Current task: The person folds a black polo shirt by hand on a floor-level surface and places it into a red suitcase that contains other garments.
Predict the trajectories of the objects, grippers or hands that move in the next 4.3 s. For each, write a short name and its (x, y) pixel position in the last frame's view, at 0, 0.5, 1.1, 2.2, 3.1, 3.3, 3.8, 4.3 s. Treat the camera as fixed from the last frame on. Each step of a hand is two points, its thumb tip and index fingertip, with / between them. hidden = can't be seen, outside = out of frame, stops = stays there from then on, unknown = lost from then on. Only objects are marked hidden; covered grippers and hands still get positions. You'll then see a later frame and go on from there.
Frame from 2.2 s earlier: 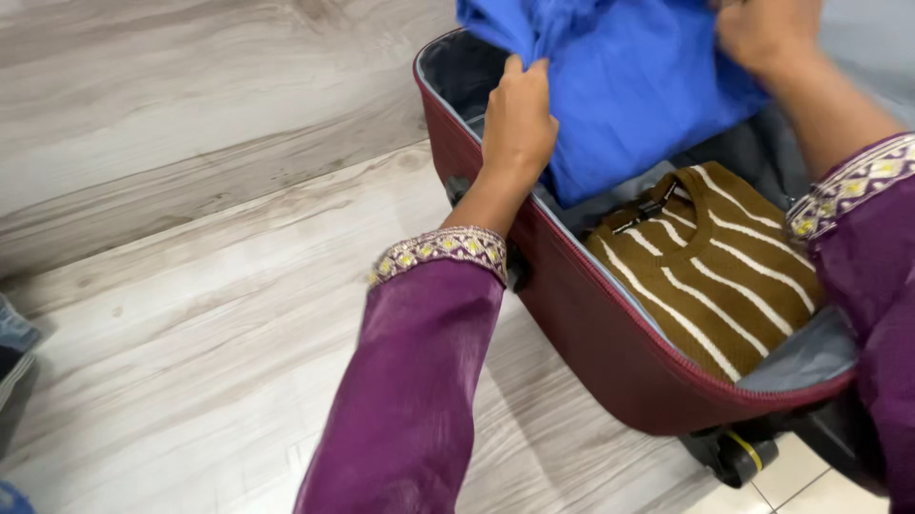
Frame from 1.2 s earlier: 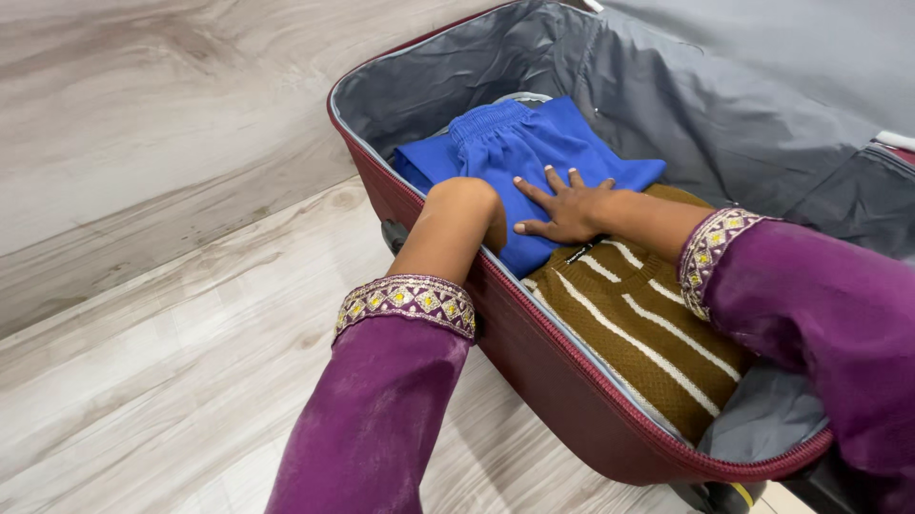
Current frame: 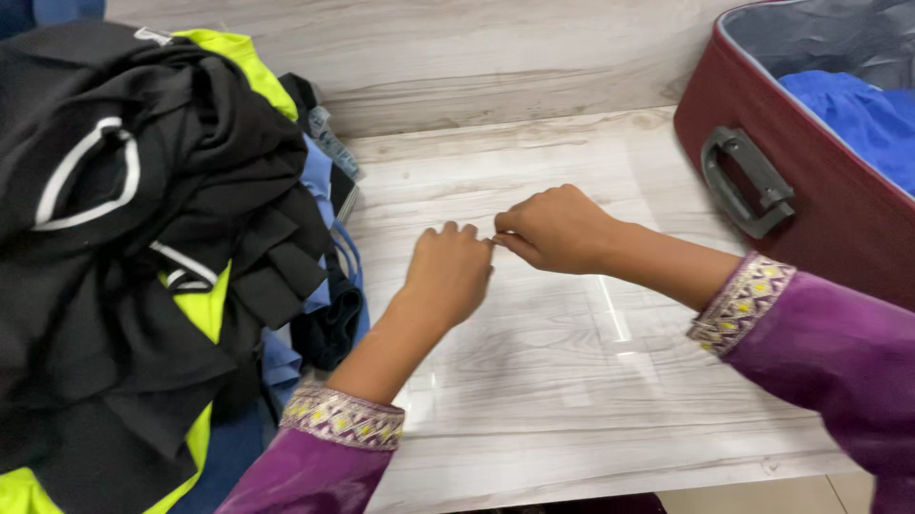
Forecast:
black polo shirt with white trim: (129, 228) (90, 281) (100, 287) (371, 348) (440, 302) (443, 317) (433, 310) (431, 312)
left hand: (488, 269)/(482, 253) (28, 224)/outside (133, 345)/outside (377, 395)/(361, 394) (127, 341)/(87, 301) (245, 335)/(142, 313) (355, 346)/(345, 341) (344, 353)/(360, 360)
right hand: (502, 242)/(514, 241) (130, 239)/(82, 96) (239, 192)/(190, 144) (401, 330)/(400, 248) (567, 195)/(573, 172) (498, 235)/(539, 187) (405, 333)/(402, 304) (476, 250)/(446, 254)

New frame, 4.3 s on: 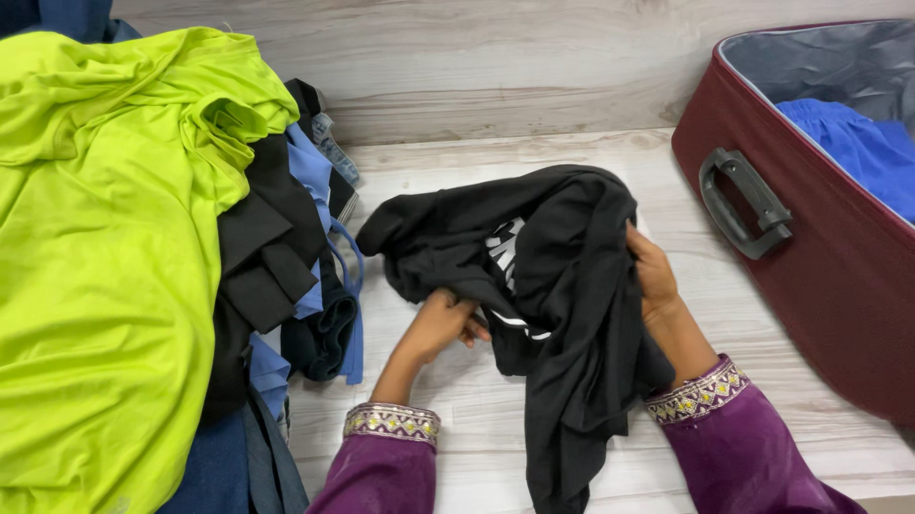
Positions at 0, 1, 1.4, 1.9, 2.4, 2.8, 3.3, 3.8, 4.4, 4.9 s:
black polo shirt with white trim: (550, 278) (531, 231) (505, 215) (504, 241) (513, 254) (571, 283) (529, 243) (532, 264) (477, 257) (478, 253)
left hand: (479, 295)/(488, 307) (398, 259)/(408, 241) (512, 295)/(474, 244) (423, 281)/(410, 257) (400, 292)/(393, 254) (449, 277)/(438, 252) (399, 139)/(314, 90) (491, 297)/(493, 263) (483, 327)/(472, 290) (426, 305)/(427, 299)
right hand: (626, 220)/(592, 220) (602, 264)/(602, 218) (578, 265)/(593, 206) (548, 321)/(536, 281) (540, 280)/(530, 254) (693, 207)/(638, 187) (680, 155)/(676, 147) (597, 294)/(585, 268) (502, 346)/(494, 282) (593, 272)/(587, 256)

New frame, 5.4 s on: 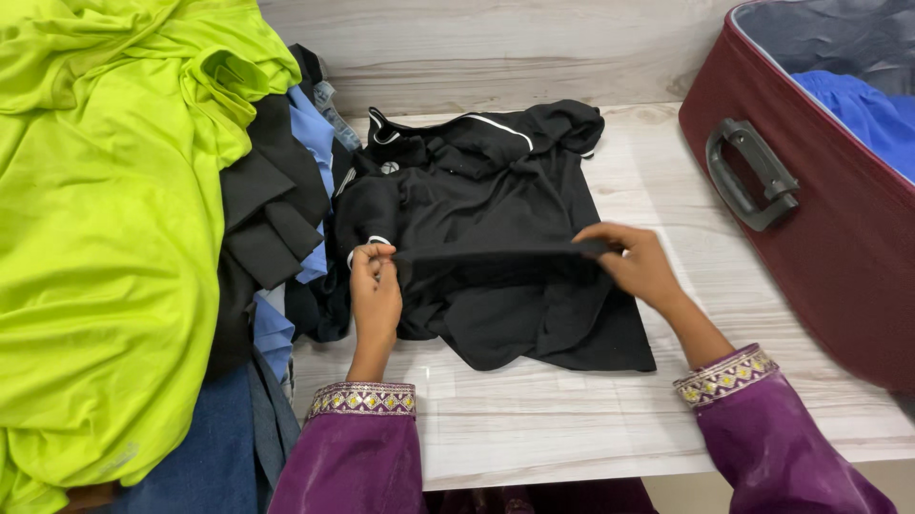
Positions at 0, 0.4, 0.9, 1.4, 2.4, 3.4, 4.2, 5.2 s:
black polo shirt with white trim: (486, 236) (504, 230) (500, 255) (587, 325) (585, 318) (591, 319) (580, 308) (525, 277)
left hand: (389, 262)/(390, 253) (568, 292)/(534, 221) (572, 300)/(567, 276) (604, 271)/(586, 255) (501, 233)/(450, 211) (592, 301)/(578, 306) (692, 458)/(681, 371) (400, 230)/(405, 230)
right hand: (588, 253)/(577, 238) (635, 210)/(633, 209) (542, 291)/(545, 280) (538, 304)/(543, 293) (545, 289)/(547, 280) (612, 187)/(601, 183) (576, 228)/(570, 223) (752, 179)/(726, 171)

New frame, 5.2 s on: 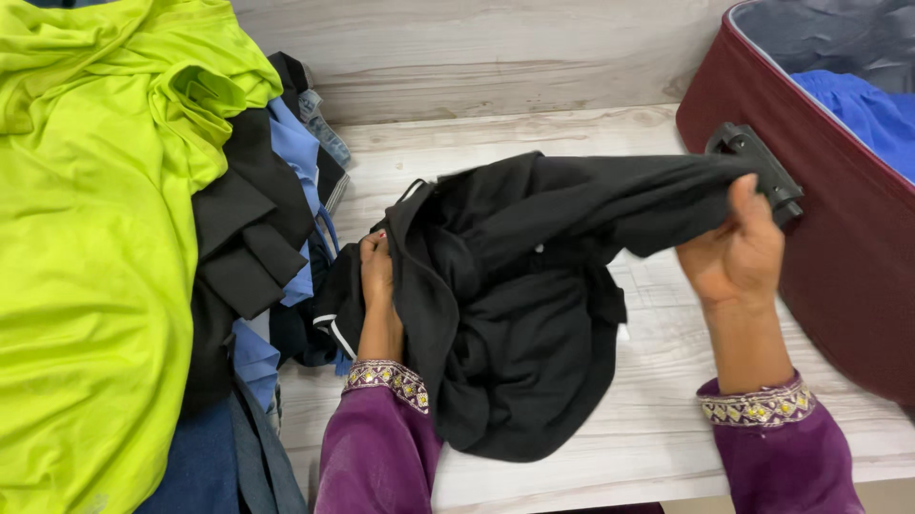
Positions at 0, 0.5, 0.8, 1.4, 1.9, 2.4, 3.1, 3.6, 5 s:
black polo shirt with white trim: (515, 286) (505, 286) (505, 282) (526, 275) (524, 288) (605, 283) stops
left hand: (385, 236)/(389, 236) (453, 220)/(405, 214) (495, 294)/(439, 268) (496, 264)/(469, 229) (609, 359)/(620, 313) (576, 307)/(568, 282) (517, 263)/(517, 257) (525, 272)/(495, 241) (489, 253)/(496, 264)
right hand: (746, 184)/(720, 176) (560, 251)/(560, 236) (511, 282)/(504, 243) (515, 288)/(512, 281) (565, 310)/(563, 302) (624, 306)/(622, 299) (610, 307)/(608, 298) (593, 296)/(591, 286) (606, 311)/(602, 297)

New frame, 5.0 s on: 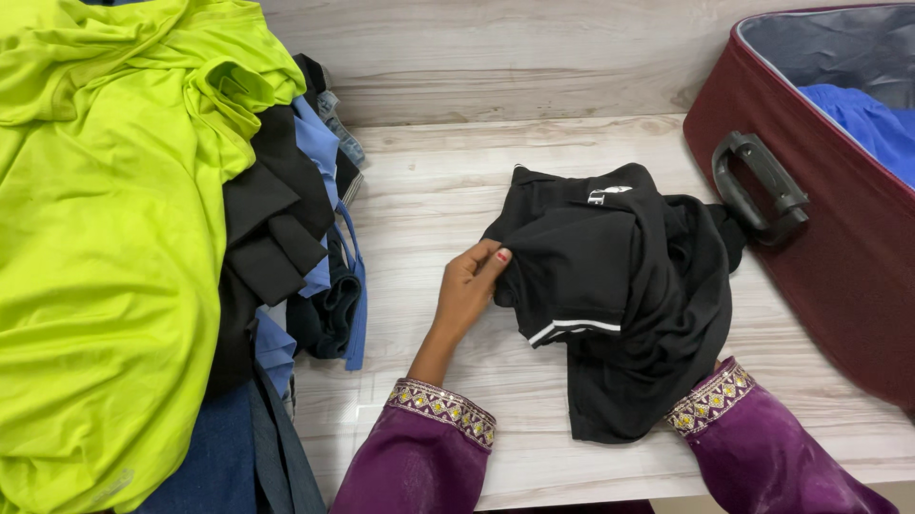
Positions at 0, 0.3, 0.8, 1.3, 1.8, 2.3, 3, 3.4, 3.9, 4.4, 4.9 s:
black polo shirt with white trim: (622, 286) (619, 292) (620, 294) (617, 296) (615, 281) (546, 269) (525, 272) (502, 281) (490, 275) (483, 282) (483, 280)
left hand: (507, 251)/(513, 262) (478, 243)/(483, 250) (543, 273)/(518, 252) (522, 260)/(513, 253) (573, 257)/(569, 250) (389, 238)/(406, 229) (521, 269)/(506, 238) (456, 279)/(459, 263) (555, 282)/(544, 264) (537, 297)/(551, 242) (561, 306)/(535, 289)
right hand: (619, 314)/(615, 300) (612, 317)/(608, 301) (608, 312)/(604, 296) (597, 311)/(592, 294) (558, 285)/(553, 267) (667, 209)/(660, 190) (603, 232)/(611, 203) (598, 242)/(583, 236) (580, 267)/(573, 245) (601, 258)/(597, 239) (602, 243)/(600, 218)

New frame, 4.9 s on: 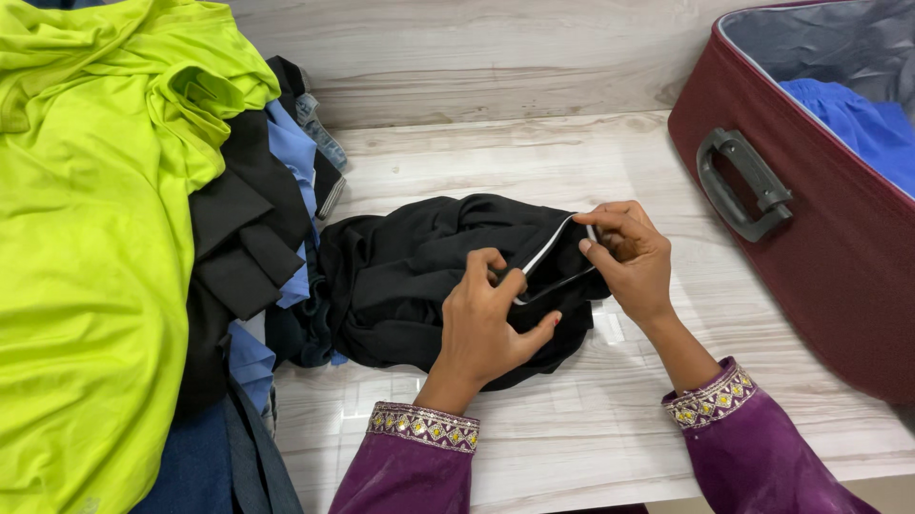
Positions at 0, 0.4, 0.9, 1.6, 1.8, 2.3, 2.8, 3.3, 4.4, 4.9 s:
black polo shirt with white trim: (465, 286) (476, 287) (526, 284) (530, 282) (532, 286) (524, 279) (526, 288) (524, 290) (521, 283) (512, 288)
left hand: (544, 309)/(518, 293) (374, 265)/(361, 265) (438, 289)/(435, 264) (466, 275)/(448, 234) (451, 290)/(437, 263) (378, 267)/(403, 261) (459, 279)/(455, 273) (483, 301)/(491, 285) (524, 295)/(491, 253) (514, 281)/(472, 244)
right hand: (584, 243)/(581, 218) (561, 279)/(557, 228) (696, 185)/(690, 177) (571, 253)/(572, 207) (571, 259)/(582, 207) (696, 198)/(679, 197) (632, 215)/(629, 220) (554, 280)/(546, 264) (548, 283)/(554, 247) (572, 274)/(571, 261)

